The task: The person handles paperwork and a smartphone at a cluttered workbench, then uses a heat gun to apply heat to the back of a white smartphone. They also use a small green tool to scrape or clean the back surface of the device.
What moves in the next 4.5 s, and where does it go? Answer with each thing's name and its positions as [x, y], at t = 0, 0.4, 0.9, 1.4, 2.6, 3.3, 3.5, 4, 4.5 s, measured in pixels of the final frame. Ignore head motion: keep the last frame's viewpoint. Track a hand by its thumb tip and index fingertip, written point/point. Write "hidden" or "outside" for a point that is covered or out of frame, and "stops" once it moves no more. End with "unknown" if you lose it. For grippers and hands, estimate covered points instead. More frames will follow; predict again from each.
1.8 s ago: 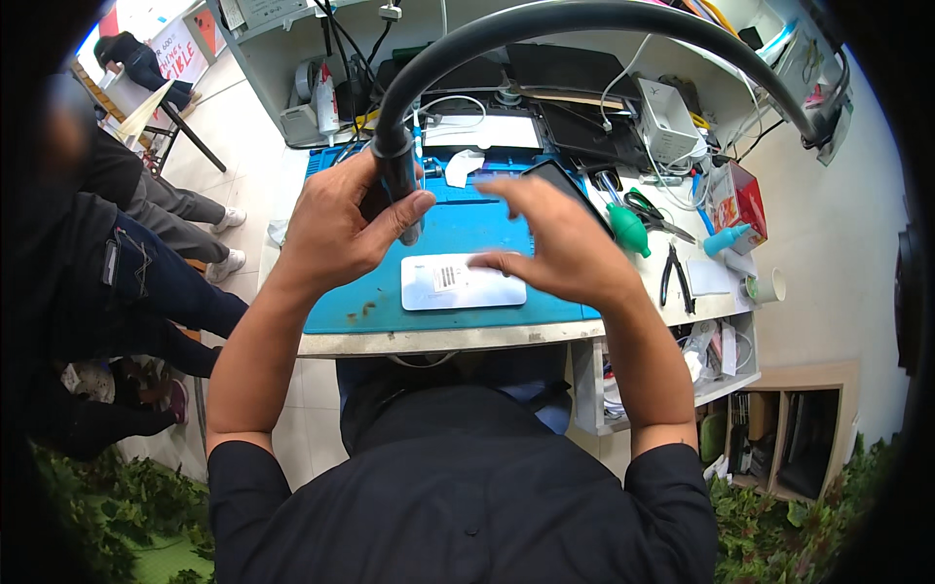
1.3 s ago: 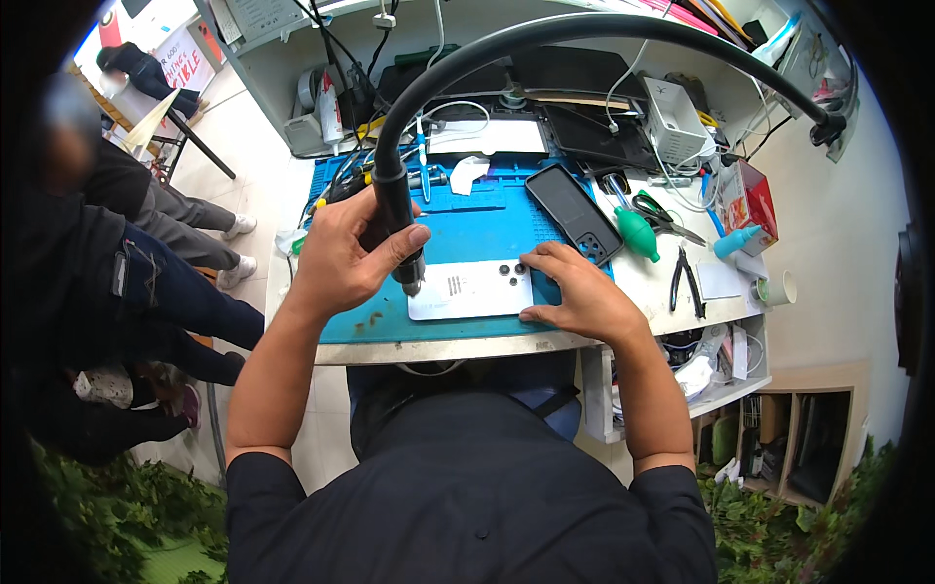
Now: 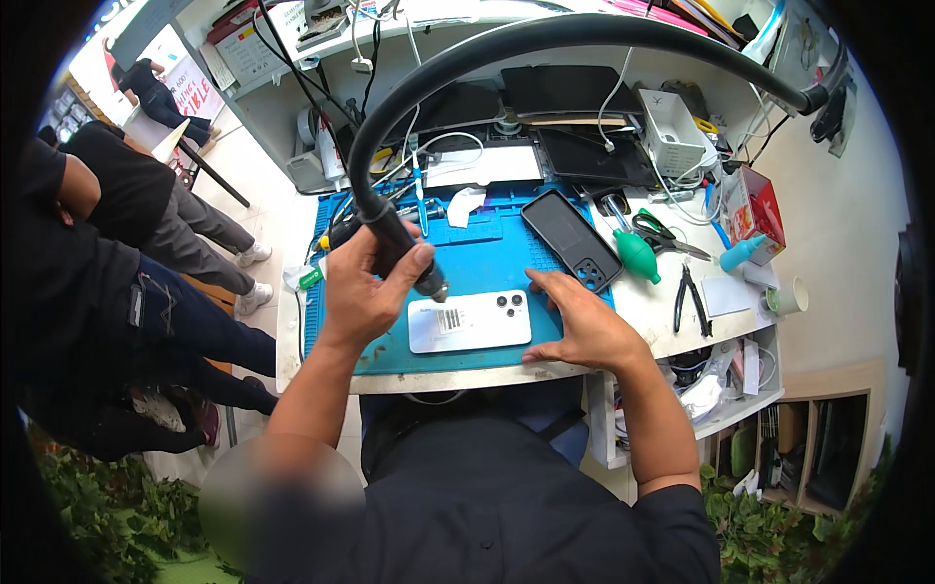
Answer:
black heat gun with hose: [399, 244] [499, 250] [379, 253] [497, 253] [455, 285] [492, 237] [498, 272] [393, 241] [484, 271]
left hand: [429, 250]/[417, 236] [530, 260]/[514, 245] [406, 253]/[392, 243] [522, 262]/[509, 244] [479, 294]/[466, 275] [517, 243]/[504, 225] [520, 283]/[507, 264] [415, 237]/[403, 225] [508, 279]/[496, 258]
right hand: [528, 360]/[531, 271] [531, 360]/[538, 258] [527, 351]/[528, 278] [525, 354]/[528, 265] [528, 349]/[523, 297] [533, 357]/[536, 259] [531, 356]/[522, 274] [529, 354]/[530, 267] [525, 348]/[522, 283]

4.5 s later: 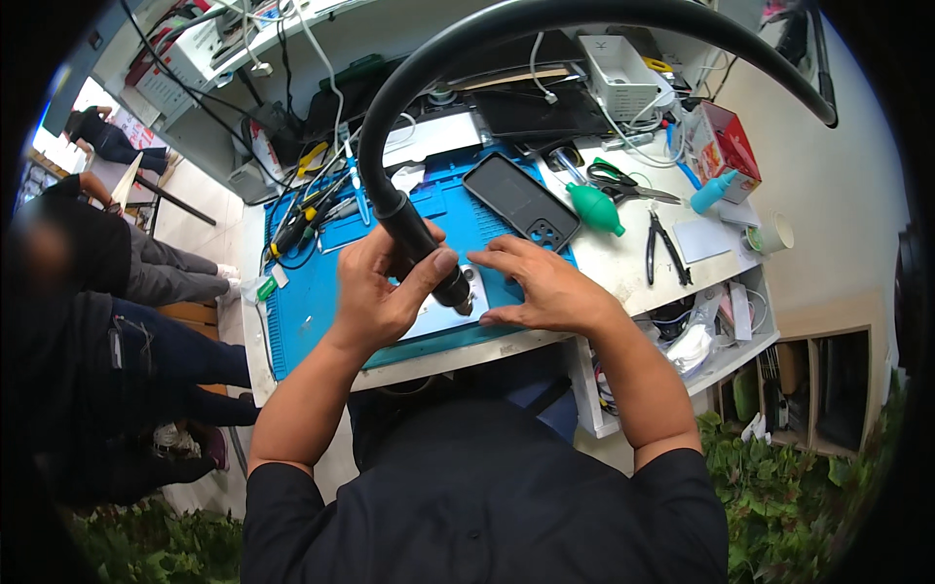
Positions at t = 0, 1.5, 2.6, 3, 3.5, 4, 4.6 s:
black heat gun with hose: [422, 253] [307, 256] [325, 239] [438, 221] [310, 270] [432, 215] [318, 281]
left hand: [447, 257]/[434, 237] [327, 248]/[318, 237] [342, 233]/[333, 219] [465, 229]/[451, 209] [331, 264]/[320, 252] [460, 218]/[444, 203] [336, 280]/[325, 266]
right hand: [488, 324]/[476, 256] [491, 326]/[478, 256] [494, 340]/[485, 242] [492, 341]/[481, 234] [493, 325]/[483, 259] [496, 333]/[481, 235] [493, 320]/[481, 266]

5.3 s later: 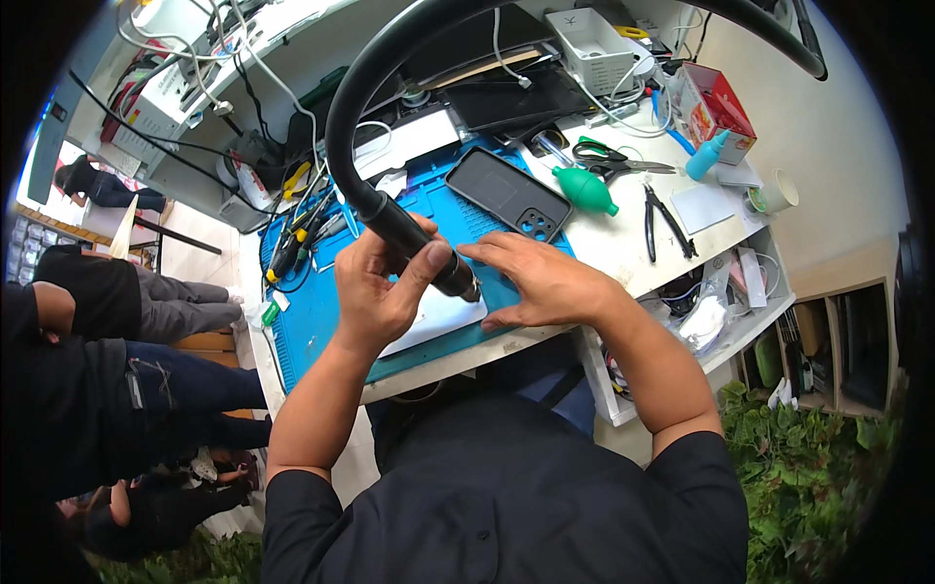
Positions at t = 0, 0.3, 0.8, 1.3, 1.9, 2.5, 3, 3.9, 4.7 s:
black heat gun with hose: [419, 248] [327, 305] [382, 223] [338, 296] [404, 217] [302, 287] [414, 218] [348, 240] [310, 288]
left hand: [441, 250]/[428, 229] [347, 307]/[338, 290] [402, 217]/[390, 201] [362, 297]/[352, 280] [426, 211]/[413, 200] [318, 284]/[310, 270] [442, 218]/[428, 205] [368, 236]/[358, 222] [331, 284]/[321, 270]
right hand: [491, 326]/[464, 247] [491, 318]/[473, 264] [492, 334]/[467, 224] [491, 319]/[473, 264] [497, 329]/[473, 230] [495, 317]/[475, 263] [498, 331]/[473, 231] [496, 331]/[467, 232] [496, 324]/[479, 260]

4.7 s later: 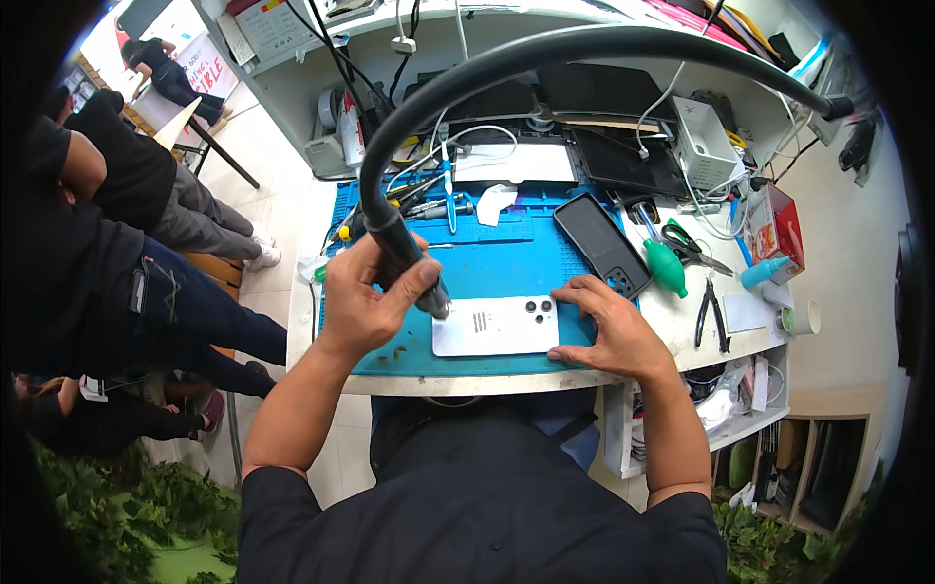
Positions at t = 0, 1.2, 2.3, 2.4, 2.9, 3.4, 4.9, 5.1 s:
black heat gun with hose: [408, 264] [398, 251] [395, 266] [396, 288] [401, 282] [516, 291] [535, 237] [547, 263]
left hand: [435, 269]/[423, 250] [424, 253]/[409, 239] [418, 269]/[405, 250] [425, 295]/[413, 273] [422, 290]/[411, 269] [543, 307]/[530, 281] [560, 243]/[542, 226] [572, 272]/[559, 251]
right hand: [555, 358]/[556, 295] [555, 354]/[553, 295] [557, 356]/[554, 298] [557, 355]/[554, 298] [558, 354]/[554, 298] [559, 359]/[554, 293] [557, 364]/[563, 265] [555, 362]/[562, 264]

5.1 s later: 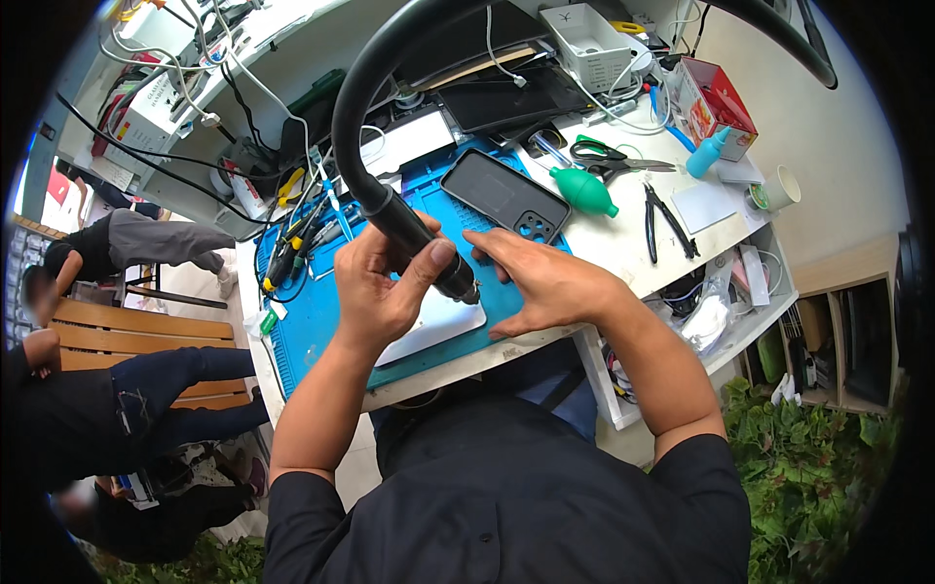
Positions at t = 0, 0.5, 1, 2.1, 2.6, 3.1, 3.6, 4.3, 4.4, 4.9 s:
black heat gun with hose: [421, 247] [389, 230] [282, 299] hidden hidden hidden hidden hidden hidden hidden
white smartphone: [431, 323] [431, 323] [431, 323] [431, 323] [431, 323] [431, 323] [431, 323] [412, 322] [414, 322] [410, 312]
small green scraper blade tool: [272, 318] [272, 318] [272, 318] [272, 318] [272, 318] [277, 313] [297, 344] [324, 359] [325, 357] [339, 336]
left hand: [448, 246]/[433, 228] [413, 230]/[396, 226] [313, 309]/[287, 291] [285, 392]/[259, 369] [257, 392]/[237, 374] [277, 317]/[268, 305] [310, 360]/[306, 348] [329, 350]/[334, 347] [331, 347]/[336, 346] [355, 330]/[349, 338]
right hand: [497, 333]/[467, 233] [497, 324]/[472, 268] [461, 363]/[423, 328] unknown

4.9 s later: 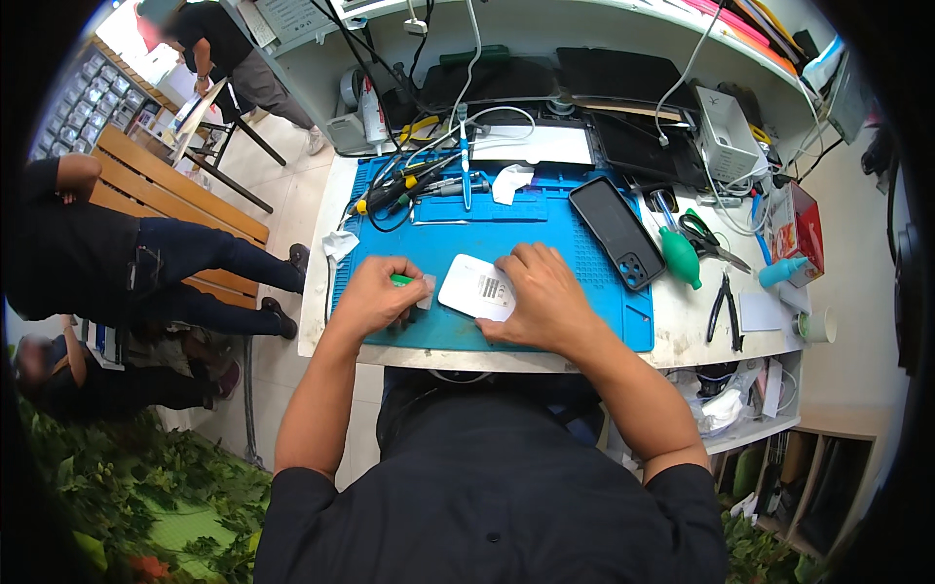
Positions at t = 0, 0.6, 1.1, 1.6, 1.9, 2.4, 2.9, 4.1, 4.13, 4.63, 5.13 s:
small green scraper blade tool: [413, 285] [419, 276] [421, 275] [421, 274] [423, 270] [432, 269] [423, 265] [429, 262] stops
left hand: [433, 286]/[420, 291] [438, 281]/[424, 282] [437, 279]/[426, 281] [439, 279]/[424, 280] [436, 280]/[421, 274] [437, 276]/[424, 269] [437, 277]/[423, 270] [442, 270]/[428, 265] [443, 269]/[428, 263] [433, 272]/[424, 263] [433, 267]/[427, 250]

